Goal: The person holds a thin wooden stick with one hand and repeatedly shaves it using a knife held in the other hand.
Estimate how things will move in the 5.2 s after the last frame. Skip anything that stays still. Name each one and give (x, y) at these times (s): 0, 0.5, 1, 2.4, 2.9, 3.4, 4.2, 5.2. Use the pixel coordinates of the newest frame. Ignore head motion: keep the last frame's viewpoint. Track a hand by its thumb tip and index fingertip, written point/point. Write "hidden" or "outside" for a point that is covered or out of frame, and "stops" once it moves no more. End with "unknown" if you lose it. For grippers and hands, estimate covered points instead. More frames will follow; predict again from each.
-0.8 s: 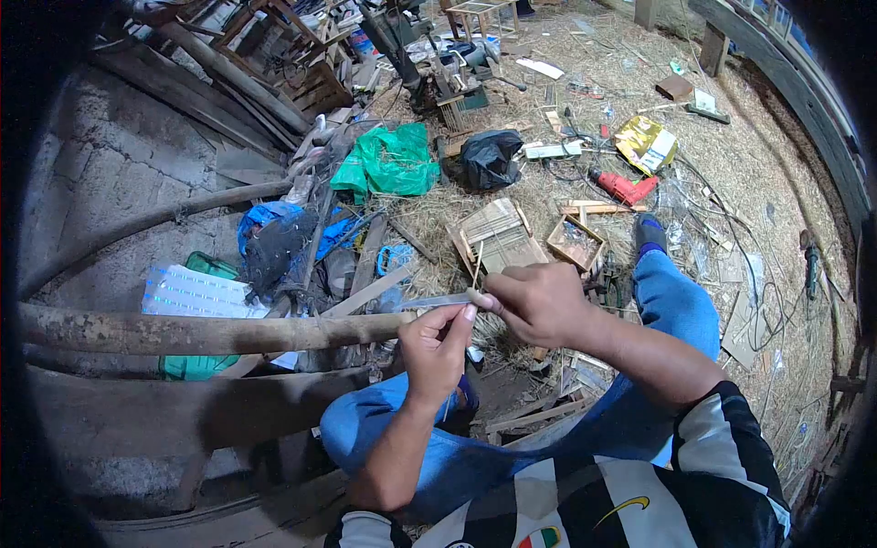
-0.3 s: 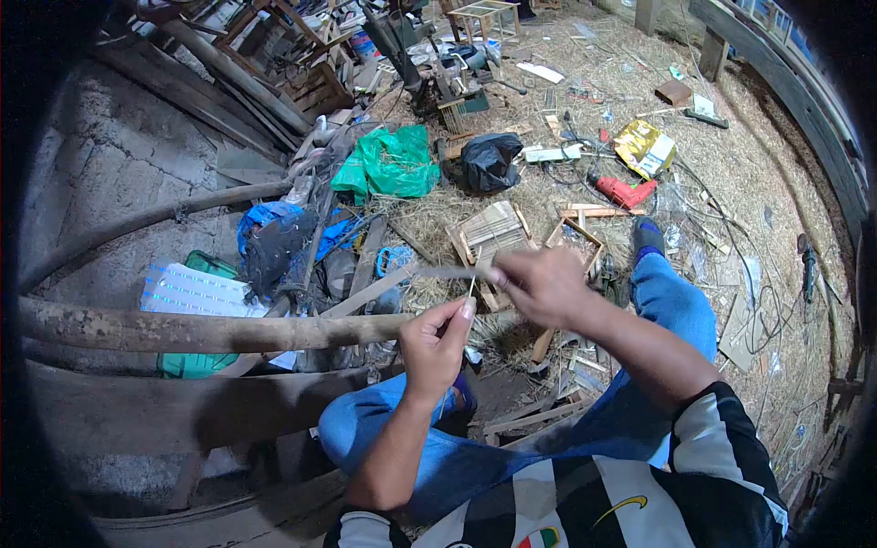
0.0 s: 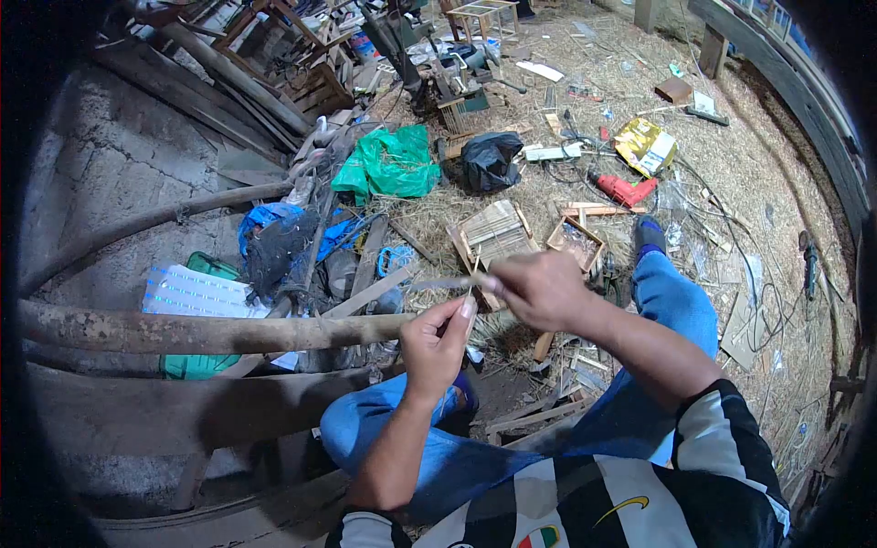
knife with narrow metal blade: (462, 282) (490, 232) (463, 281) (477, 252) (471, 266) (471, 263) (475, 251) (488, 216)
right hand: (489, 283)/(509, 281) (507, 239)/(523, 241) (493, 283)/(508, 277) (497, 258)/(512, 256) (500, 264)/(513, 258) (497, 265)/(510, 259) (498, 255)/(513, 254) (507, 231)/(521, 239)

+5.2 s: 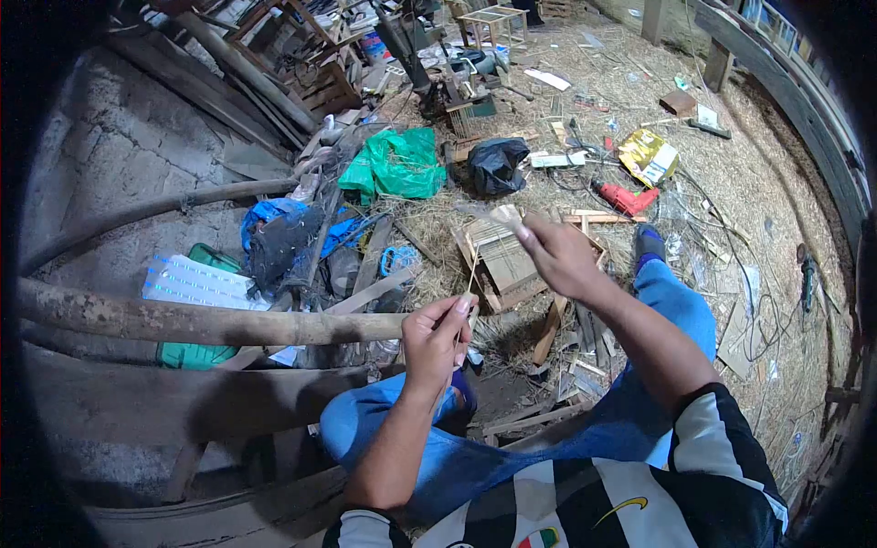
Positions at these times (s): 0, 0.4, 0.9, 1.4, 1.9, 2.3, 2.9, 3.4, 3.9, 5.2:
knife with narrow metal blade: (499, 215) (465, 288) (488, 251) (481, 261) (485, 265) (487, 253) (511, 227) (482, 224) (474, 243) (461, 290)
thin wooden stick: (471, 279) (475, 277) (473, 280) (475, 280) (470, 282) (473, 276) (477, 275) (473, 287) (453, 346) (418, 401)
left hand: (464, 302)/(473, 303) (470, 299)/(478, 300) (469, 304)/(474, 299) (472, 303)/(476, 299) (470, 299)/(471, 296) (466, 304)/(470, 300) (471, 301)/(474, 299) (468, 308)/(476, 306) (434, 392)/(441, 383) (389, 455)/(391, 445)
right hand: (518, 230)/(529, 239) (493, 294)/(505, 286) (512, 258)/(526, 259) (509, 267)/(525, 269) (505, 269)/(522, 268) (510, 259)/(525, 261) (530, 235)/(539, 234) (470, 268)/(479, 275) (461, 287)/(474, 296) (446, 320)/(466, 336)

